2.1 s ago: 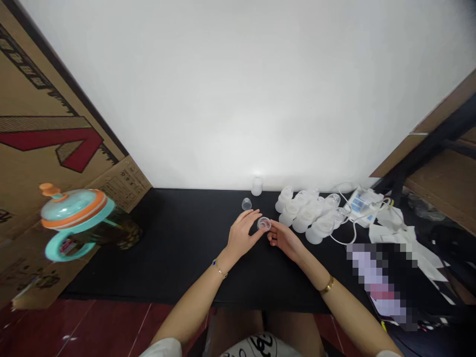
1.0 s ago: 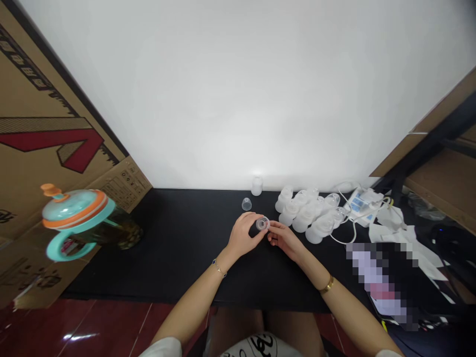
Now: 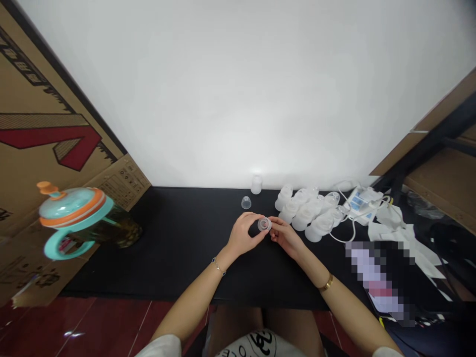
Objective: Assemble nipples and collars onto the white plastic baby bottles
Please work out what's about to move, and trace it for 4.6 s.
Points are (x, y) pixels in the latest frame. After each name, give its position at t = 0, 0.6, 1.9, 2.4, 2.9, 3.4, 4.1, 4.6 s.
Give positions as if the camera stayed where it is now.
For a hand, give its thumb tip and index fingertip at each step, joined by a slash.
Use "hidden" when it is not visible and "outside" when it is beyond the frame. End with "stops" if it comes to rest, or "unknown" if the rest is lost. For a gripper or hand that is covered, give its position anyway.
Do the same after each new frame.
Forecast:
right hand: (269, 222)/(268, 221) (267, 223)/(267, 222) (263, 227)/(263, 218) (263, 226)/(262, 229) (262, 227)/(261, 229) (263, 228)/(261, 230) (262, 228)/(261, 231) (264, 225)/(262, 228)

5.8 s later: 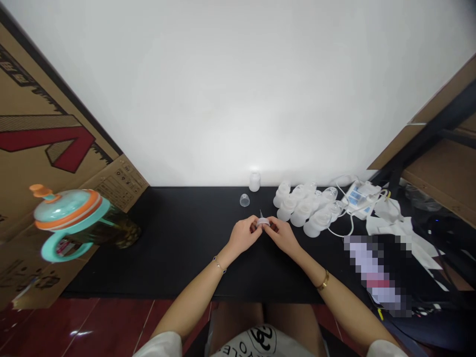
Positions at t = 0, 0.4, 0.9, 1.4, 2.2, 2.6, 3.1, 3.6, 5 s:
left hand: (261, 226)/(260, 229) (260, 225)/(257, 228) (260, 220)/(257, 226) (262, 221)/(261, 224) (260, 222)/(256, 216) (260, 220)/(256, 217) (260, 221)/(255, 218) (259, 222)/(255, 218) (261, 222)/(261, 218)

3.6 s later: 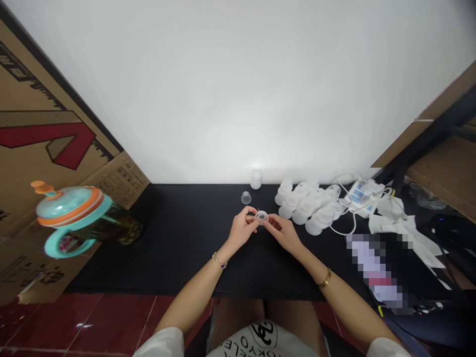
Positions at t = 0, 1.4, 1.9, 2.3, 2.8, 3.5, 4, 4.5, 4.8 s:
left hand: (261, 219)/(257, 216) (263, 220)/(263, 216) (263, 220)/(263, 217) (264, 221)/(264, 218) (265, 221)/(264, 220) stops

